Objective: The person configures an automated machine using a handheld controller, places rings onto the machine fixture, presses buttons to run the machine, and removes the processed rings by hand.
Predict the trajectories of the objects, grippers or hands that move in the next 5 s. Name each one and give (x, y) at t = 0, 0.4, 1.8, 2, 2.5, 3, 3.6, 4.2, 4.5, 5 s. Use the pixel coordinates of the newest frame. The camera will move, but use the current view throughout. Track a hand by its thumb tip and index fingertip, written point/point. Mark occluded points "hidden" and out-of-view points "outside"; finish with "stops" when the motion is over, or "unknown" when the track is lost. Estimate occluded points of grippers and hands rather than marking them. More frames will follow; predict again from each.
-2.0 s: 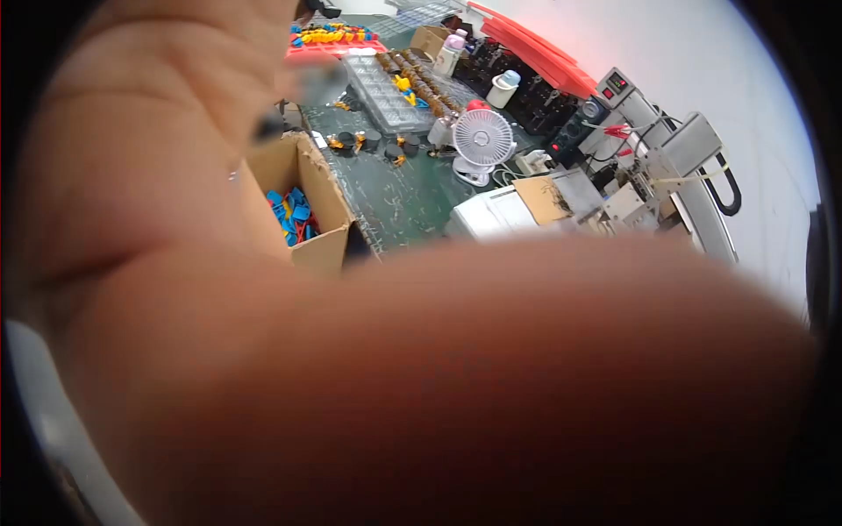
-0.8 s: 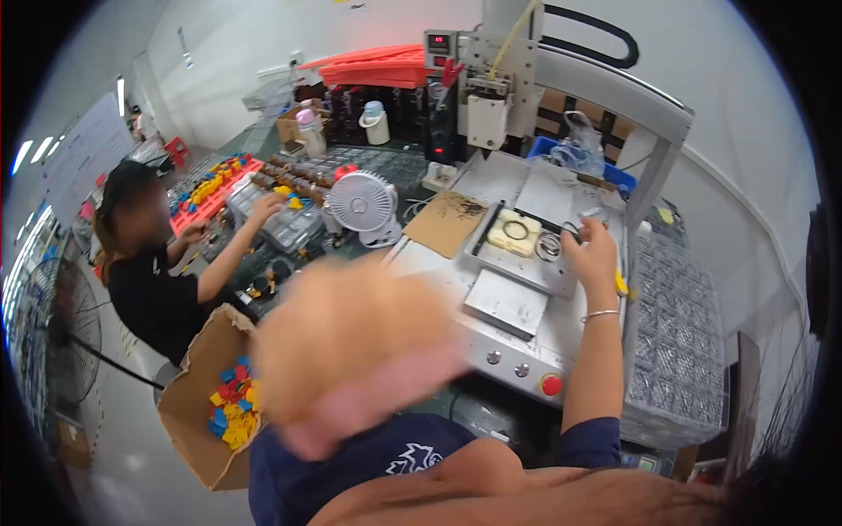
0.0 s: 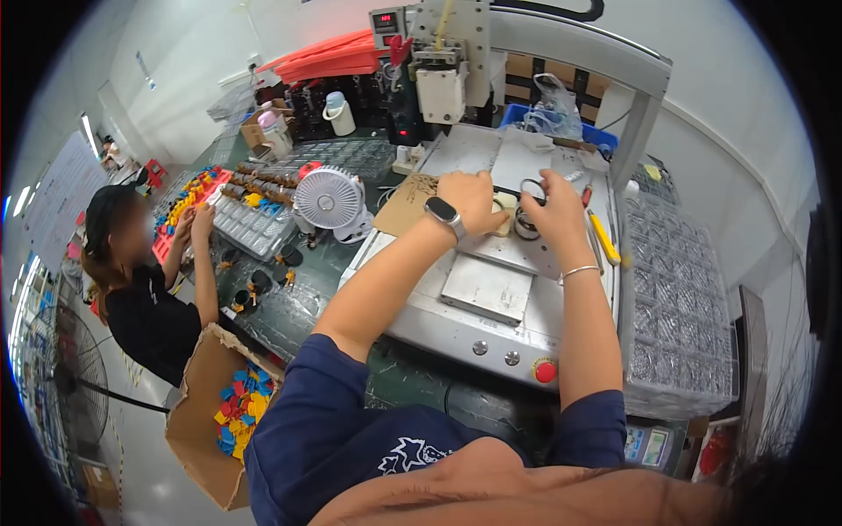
dark metal ring: (482, 199) (471, 184) (357, 293) (308, 294) (294, 313) (294, 313) (294, 313) (294, 313) (294, 313) hidden
dark metal ring: (533, 192) (513, 201) (491, 206) (493, 197) (497, 179) stops
left hand: (502, 213)/(475, 188) (479, 200)/(449, 151) (351, 319)/(287, 259) (314, 298)/(276, 277) (346, 403)/(329, 361) (331, 525)/(327, 516) (354, 509)/(345, 502) (316, 389)/(436, 429) (330, 393)/(490, 440) (406, 421)/(533, 459)
right hand: (526, 195)/(542, 176) (508, 206)/(519, 185) (478, 220)/(485, 196) (462, 242)/(479, 203) (544, 310)/(561, 296) (570, 382)/(584, 363) (539, 185)/(546, 175) (517, 197)/(532, 184) (522, 200)/(538, 192) (534, 196)/(550, 191)

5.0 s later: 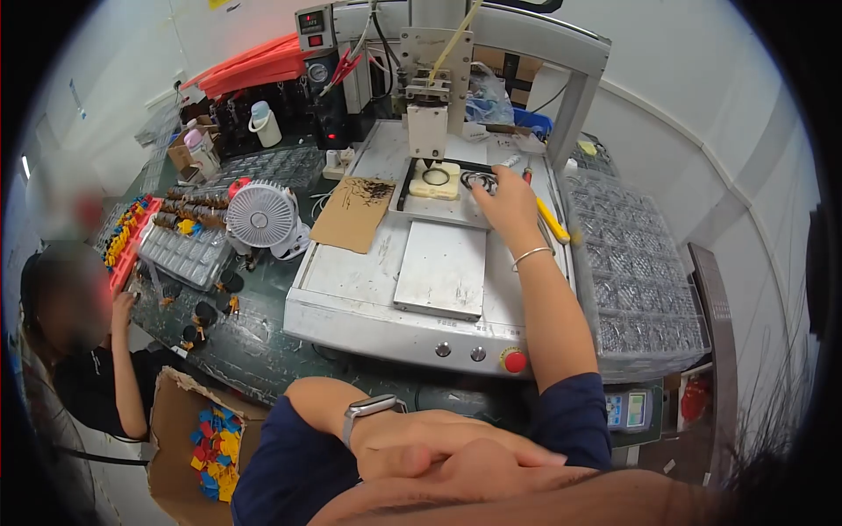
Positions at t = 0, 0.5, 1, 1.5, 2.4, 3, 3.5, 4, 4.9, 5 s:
dark metal ring: (435, 176) (435, 176) (435, 176) (435, 176) (435, 176) (435, 176) (435, 176) (437, 180) (381, 284) (383, 284)
dark metal ring: hidden (486, 181) (494, 178) (497, 176) (477, 177) (480, 181) (480, 183) (466, 186) (428, 206) (427, 205)
left hand: (403, 458)/(537, 459) (272, 387)/(496, 405) (372, 437)/(551, 458) (455, 461)/(478, 456) (473, 265)/(453, 266) (476, 278)/(456, 277) (443, 202)/(424, 183) (445, 196)/(409, 135) (389, 308)/(297, 225) (388, 309)/(302, 226)
right hand: (477, 186)/(492, 179) (476, 181)/(495, 168) (483, 177)/(504, 164) (488, 176)/(507, 156) (462, 188)/(495, 161) (472, 182)/(508, 166) (472, 184)/(505, 158) (456, 193)/(479, 157) (439, 213)/(432, 180) (436, 212)/(428, 179)

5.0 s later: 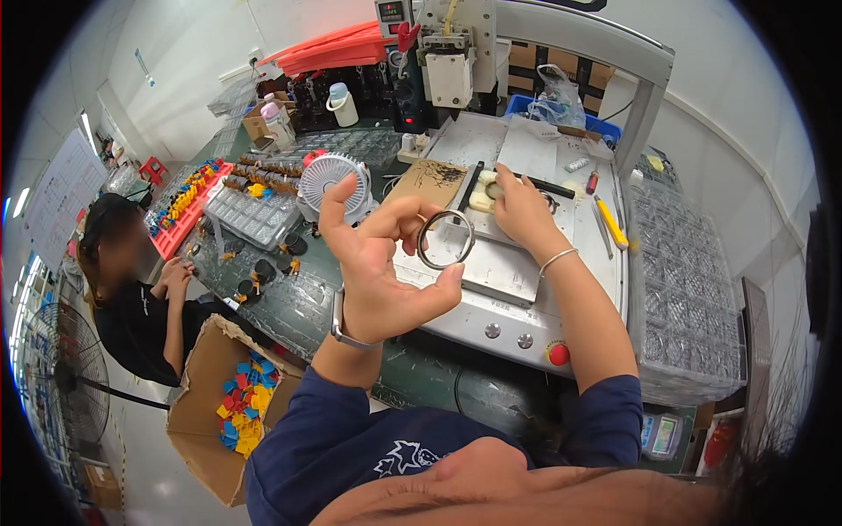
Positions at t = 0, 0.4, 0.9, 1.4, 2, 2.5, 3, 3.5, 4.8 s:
dark metal ring: (446, 239) (434, 244) (410, 245) (314, 296) (286, 293) stops
gray handheld controller: (660, 435) (660, 435) (660, 435) (660, 435) (660, 435) (660, 435) (660, 435) (647, 435) (706, 390)
left hand: (448, 266)/(381, 173) (436, 267)/(367, 184) (409, 267)/(376, 205) (319, 295)/(279, 278) (296, 297)/(262, 285) (412, 213)/(389, 168) (515, 226)/(514, 184) (447, 198)/(411, 156) (449, 191)/(410, 158)
right hand: (503, 198)/(498, 166) (499, 199)/(497, 171) (475, 215)/(489, 183) (470, 219)/(485, 177) (468, 219)/(486, 168) (477, 227)/(494, 176) (617, 434)/(647, 436) (615, 409)/(647, 410) (697, 418)/(697, 328)

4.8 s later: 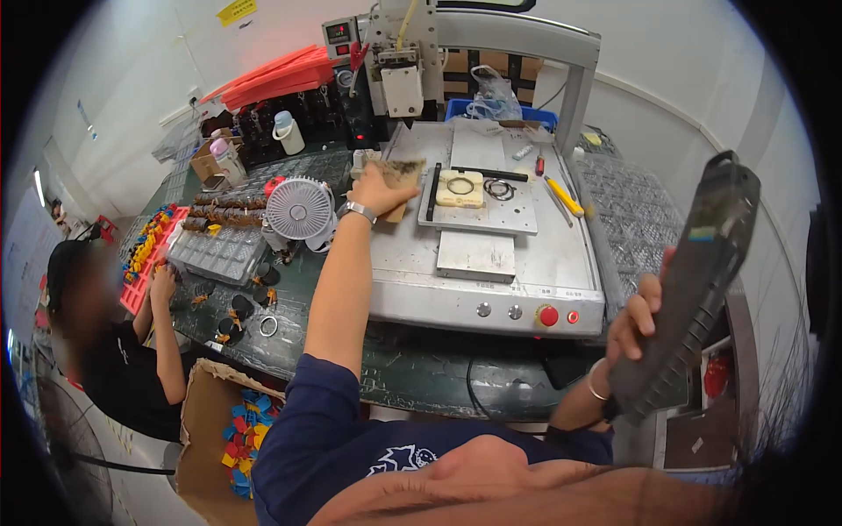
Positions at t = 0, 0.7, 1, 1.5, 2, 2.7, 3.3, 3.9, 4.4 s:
gray handheld controller: (687, 289) (610, 213) (593, 206) (542, 182) (536, 196) (555, 216) (548, 224) (538, 246) (538, 242)
left hand: (415, 193)/(372, 170) (495, 207)/(478, 177) (543, 231)/(549, 207) (515, 230)/(522, 216) (517, 224)/(528, 217) (516, 228)/(522, 219) (523, 232)/(527, 229) (521, 235)/(524, 240) (522, 232)/(522, 236)
right hand: (688, 318)/(663, 250) (598, 247)/(595, 220) (577, 246)/(585, 216) (520, 245)/(551, 211) (520, 255)/(552, 215) (528, 259)/(555, 223) (539, 247)/(557, 219) stops

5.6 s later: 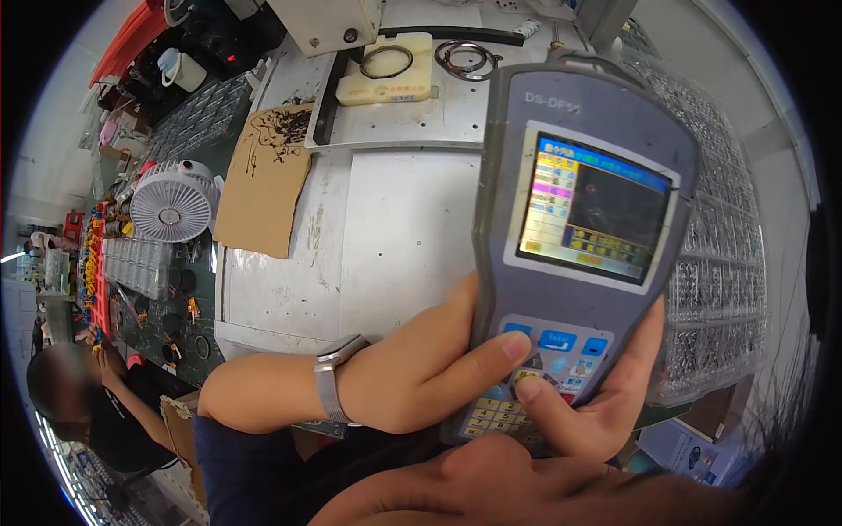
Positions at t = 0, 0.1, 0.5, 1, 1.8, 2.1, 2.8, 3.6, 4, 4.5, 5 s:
gray handheld controller: (579, 256) (582, 256) (583, 246) (581, 245) (580, 250) (572, 264) (570, 295) stops
left hand: (514, 345)/(514, 284) (515, 352)/(517, 277) (519, 347)/(523, 270) (514, 344)/(521, 271) (518, 344)/(525, 279) (519, 341)/(534, 287) stops
right hand: (529, 385)/(617, 255) (531, 382)/(617, 257) (526, 387)/(618, 269) (524, 382)/(615, 268) (526, 385)/(615, 265) (564, 365)/(622, 256) (587, 375)/(637, 261) (585, 371)/(632, 261) unknown

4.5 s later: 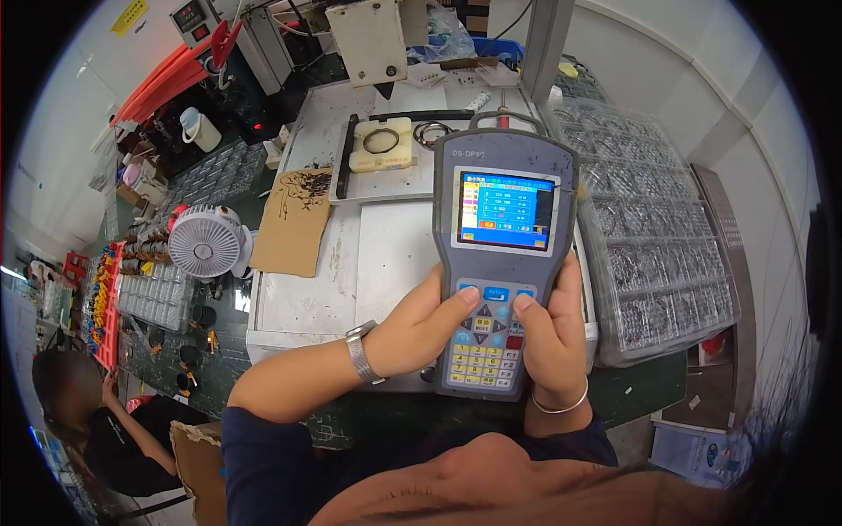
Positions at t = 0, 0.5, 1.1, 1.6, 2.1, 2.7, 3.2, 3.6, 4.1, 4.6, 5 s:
gray handheld controller: (499, 260) (500, 260) (501, 259) (501, 257) (503, 253) (505, 242) (507, 239) (511, 234) stops

